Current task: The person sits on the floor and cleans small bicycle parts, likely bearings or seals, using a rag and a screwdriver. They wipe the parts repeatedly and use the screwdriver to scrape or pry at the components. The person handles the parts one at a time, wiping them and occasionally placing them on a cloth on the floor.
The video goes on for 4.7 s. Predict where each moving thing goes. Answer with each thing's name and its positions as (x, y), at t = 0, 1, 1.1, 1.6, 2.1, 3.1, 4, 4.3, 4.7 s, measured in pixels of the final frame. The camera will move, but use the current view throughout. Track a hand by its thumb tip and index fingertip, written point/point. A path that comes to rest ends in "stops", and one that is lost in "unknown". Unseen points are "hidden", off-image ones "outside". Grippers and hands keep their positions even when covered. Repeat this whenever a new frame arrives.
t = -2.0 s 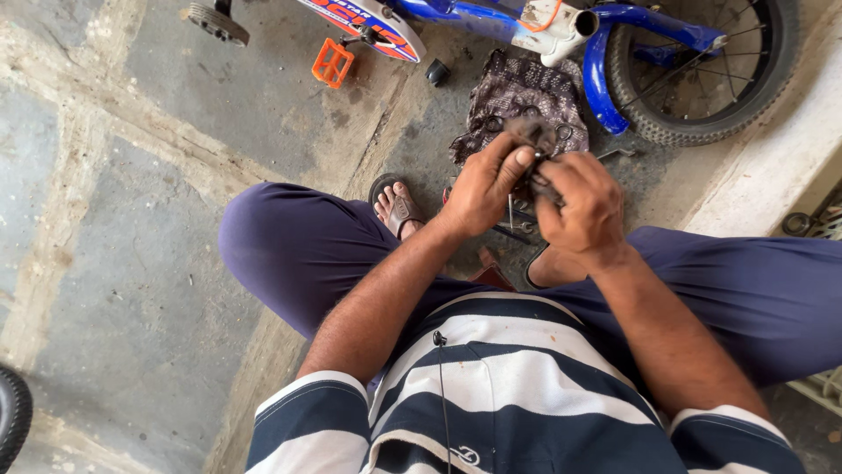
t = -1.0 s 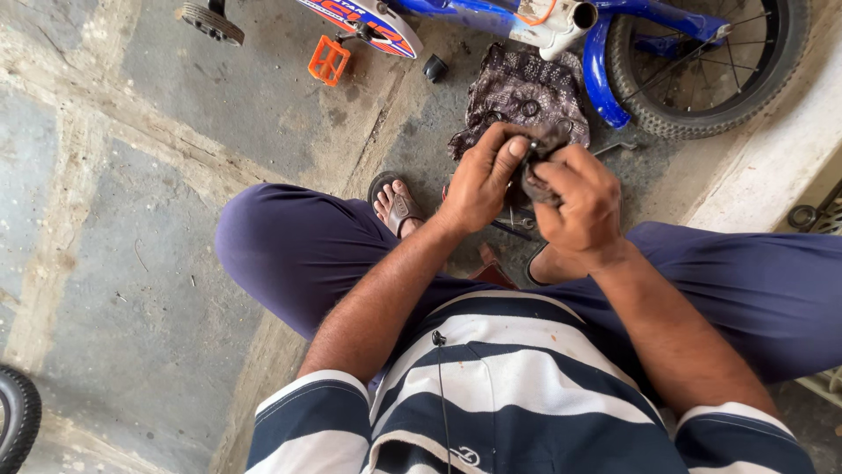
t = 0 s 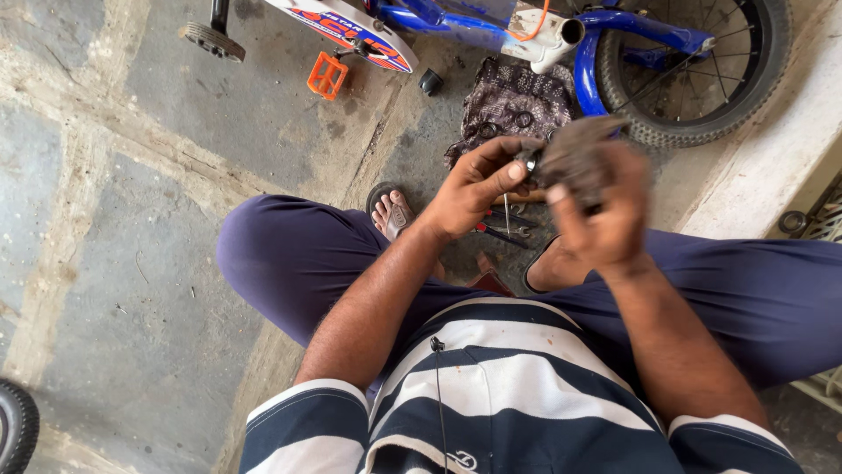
dirty brown rag: (579, 158) (595, 155) (575, 147) (565, 164) (559, 140) (567, 159) (594, 155) (577, 160) (489, 235)
dark metal bearing cup: (529, 166) (533, 169) (528, 173) (528, 160) (526, 166) (539, 163) (551, 179) (552, 186) (520, 151)
left hand: (519, 167)/(538, 143) (518, 175)/(540, 145) (523, 176)/(542, 151) (532, 186)/(538, 129) (533, 196)/(532, 126) (547, 185)/(544, 152) (545, 200)/(548, 164) (547, 211)/(551, 170) (528, 168)/(523, 131)
right hand: (556, 182)/(586, 141) (601, 178)/(585, 163) (561, 190)/(551, 170) (590, 168)/(572, 150) (541, 182)/(554, 164) (568, 177)/(574, 161) (583, 175)/(591, 164) (574, 153)/(588, 151) (490, 226)/(489, 200)

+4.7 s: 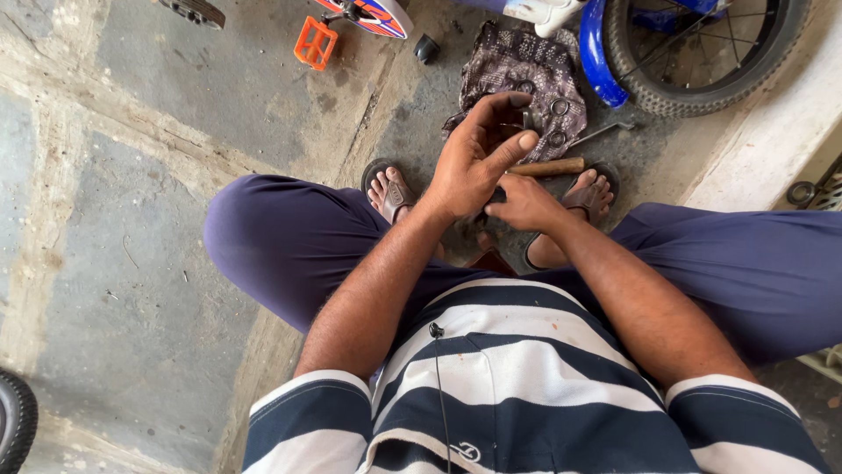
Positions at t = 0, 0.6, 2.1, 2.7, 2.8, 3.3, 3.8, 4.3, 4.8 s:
dirty brown rag: (487, 211) (464, 228) hidden hidden hidden hidden hidden hidden hidden
dark metal bearing cup: (521, 121) (518, 113) (555, 150) (553, 154) stops
screwdriver with orange-brown handle: hidden hidden (672, 256) (698, 247) (700, 239) (686, 258) (695, 248) (684, 258) (670, 267)
left hand: (530, 140)/(524, 99) (532, 133)/(522, 86) (560, 173)/(558, 125) (556, 179)/(555, 131) (555, 176)/(553, 130) (555, 177)/(553, 134) (557, 180)/(555, 136) stops
right hand: (487, 202)/(486, 175) (494, 194)/(488, 185) (575, 169)/(590, 166) (577, 179)/(591, 174) (573, 178)/(591, 173) (573, 177)/(586, 174) (578, 174)/(595, 171) (575, 180)/(590, 175) (572, 179)/(587, 176)

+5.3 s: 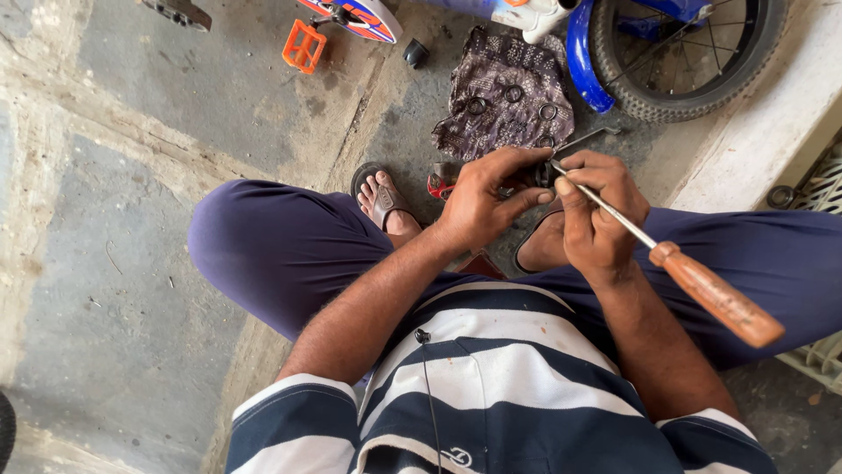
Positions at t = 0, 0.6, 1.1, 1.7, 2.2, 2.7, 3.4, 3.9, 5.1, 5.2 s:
dark metal bearing cup: (543, 172) (542, 173) (539, 168) (536, 164) (533, 157) (538, 169) (537, 150) (529, 145) (480, 124) (481, 121)
screwdriver with orange-brown handle: (659, 250) (661, 254) (732, 175) (707, 138) (766, 149) (605, 163) (632, 120) (699, 88) (491, 167) (491, 167)
left hand: (548, 197)/(552, 149) (546, 197)/(549, 147) (540, 194)/(550, 141) (538, 188)/(549, 137) (537, 181)/(539, 133) (541, 193)/(548, 140) (534, 176)/(537, 127) (518, 165)/(542, 115) (458, 112)/(481, 102) (458, 108)/(480, 95)
right hand: (561, 181)/(574, 178) (562, 181)/(573, 178) (584, 171)/(599, 161) (570, 169)/(584, 158) (605, 170)/(607, 157) (563, 173)/(562, 162) (567, 174)/(582, 169) (635, 145)/(615, 147) (461, 257)/(462, 241) (457, 236)/(457, 213)

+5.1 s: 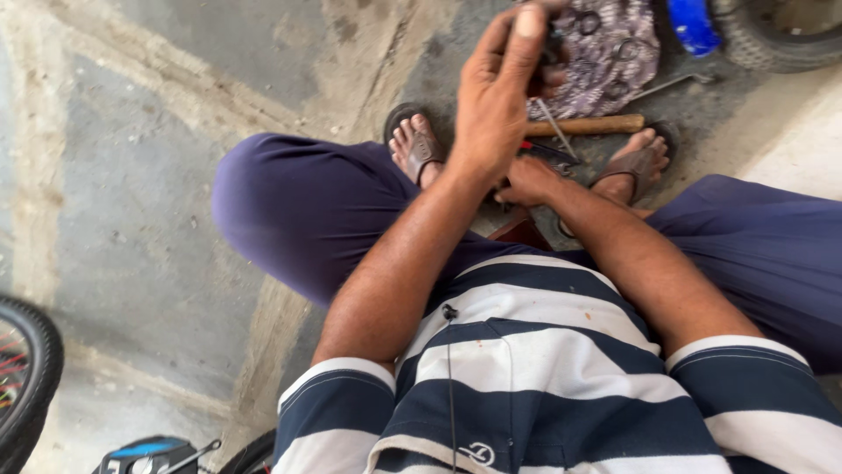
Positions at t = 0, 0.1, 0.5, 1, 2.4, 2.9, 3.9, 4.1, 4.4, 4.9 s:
dirty brown rag: (503, 195) (500, 187) (520, 162) (619, 38) (638, 34) (621, 54) (596, 114) (599, 118) (622, 97) (588, 79)
dark metal bearing cup: (550, 50) (551, 46) (576, 46) (574, 56) (574, 37) (579, 50) (580, 105) (575, 89) (571, 62) (567, 85)
left hand: (525, 32)/(554, 20) (527, 27)/(554, 9) (575, 67)/(589, 8) (567, 46)/(569, 66) (558, 33)/(586, 22) (594, 83)/(601, 9) (580, 132)/(621, 62) (581, 122)/(612, 46) (562, 53)/(588, 39) (566, 67)/(585, 78)
right hand: (493, 202)/(495, 185) (492, 180)/(494, 153) (559, 150)/(551, 129) (598, 105)/(615, 80) (636, 62)/(660, 37) (643, 58)/(646, 36) (613, 117)/(591, 106) (635, 99)/(610, 79) (659, 77)/(673, 50) (600, 96)/(599, 81)

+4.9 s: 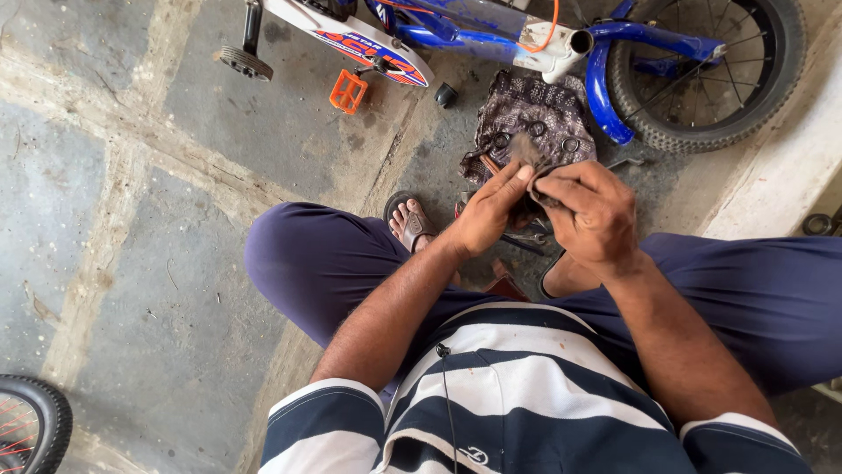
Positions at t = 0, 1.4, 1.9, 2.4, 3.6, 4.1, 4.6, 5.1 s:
dirty brown rag: (537, 178) (544, 173) (548, 207) hidden hidden hidden (470, 246) (470, 246)
dark metal bearing cup: (529, 184) (538, 177) (540, 162) (529, 170) (516, 190) (518, 185) stops
left hand: (525, 172)/(542, 179) (539, 198)/(541, 164) (530, 188)/(527, 134) (531, 197)/(528, 138) (471, 167)/(459, 149) (419, 161)/(493, 131) (425, 130)/(482, 108) (502, 85)/(492, 65)
right hand: (549, 190)/(544, 179) (552, 206)/(559, 190) (557, 207)/(544, 198) (557, 174)/(541, 168) (517, 215)/(519, 189) (459, 262)/(447, 245) (498, 247)/(495, 228) (577, 185)/(591, 175)

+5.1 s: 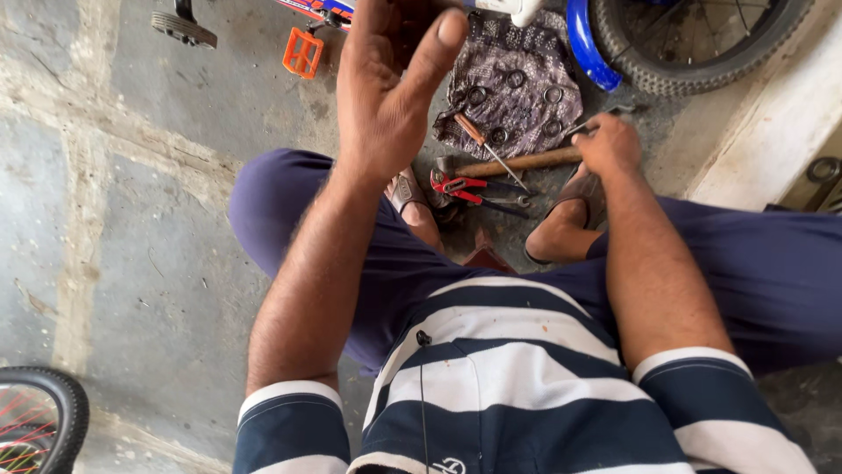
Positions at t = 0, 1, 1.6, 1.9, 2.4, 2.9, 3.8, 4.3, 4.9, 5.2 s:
dirty brown rag: (447, 215) (447, 215) (447, 215) (447, 215) (447, 215) (452, 211) (471, 206) (471, 206) hidden hidden
small metal ring nut: hidden (543, 125) (533, 100) (513, 108) (499, 75) (498, 80) (511, 113) (564, 155) hidden hidden
left hand: (450, 30)/(439, 5) (441, 69)/(408, 34) (493, 87)/(491, 76) (500, 107)/(505, 98) (502, 91)/(500, 83) (506, 108)/(488, 48) (505, 145)/(511, 67) (478, 132)/(463, 87) (488, 156)/(471, 117) (494, 119)/(476, 86)
right hand: (567, 132)/(583, 120) (527, 136)/(546, 99) (519, 120)/(555, 68) (498, 122)/(528, 80) (490, 243)/(466, 223) (482, 228)/(479, 219) (513, 130)/(519, 99) (550, 159)/(564, 131) (515, 112)/(521, 108) (506, 100)/(513, 96)

